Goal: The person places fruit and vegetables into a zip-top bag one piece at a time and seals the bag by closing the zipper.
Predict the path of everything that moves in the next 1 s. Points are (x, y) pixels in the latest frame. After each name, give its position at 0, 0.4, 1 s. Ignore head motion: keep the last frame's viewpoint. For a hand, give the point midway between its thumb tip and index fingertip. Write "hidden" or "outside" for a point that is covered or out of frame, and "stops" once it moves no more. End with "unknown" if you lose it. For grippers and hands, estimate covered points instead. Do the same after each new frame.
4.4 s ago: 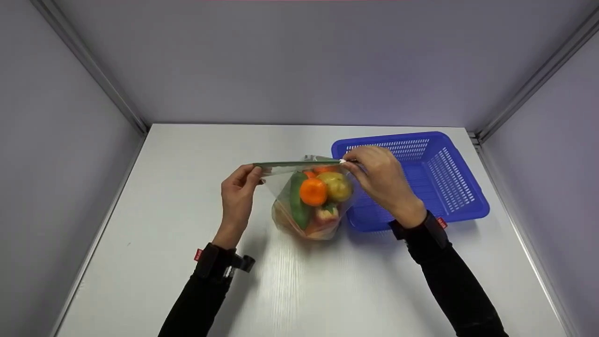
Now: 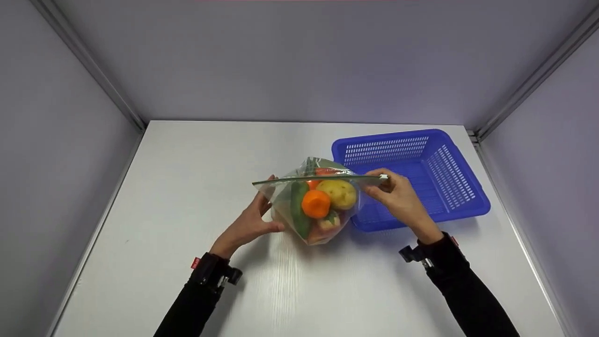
left hand: (277, 198) (292, 193) (285, 182)
right hand: (362, 182) (353, 171) (343, 156)

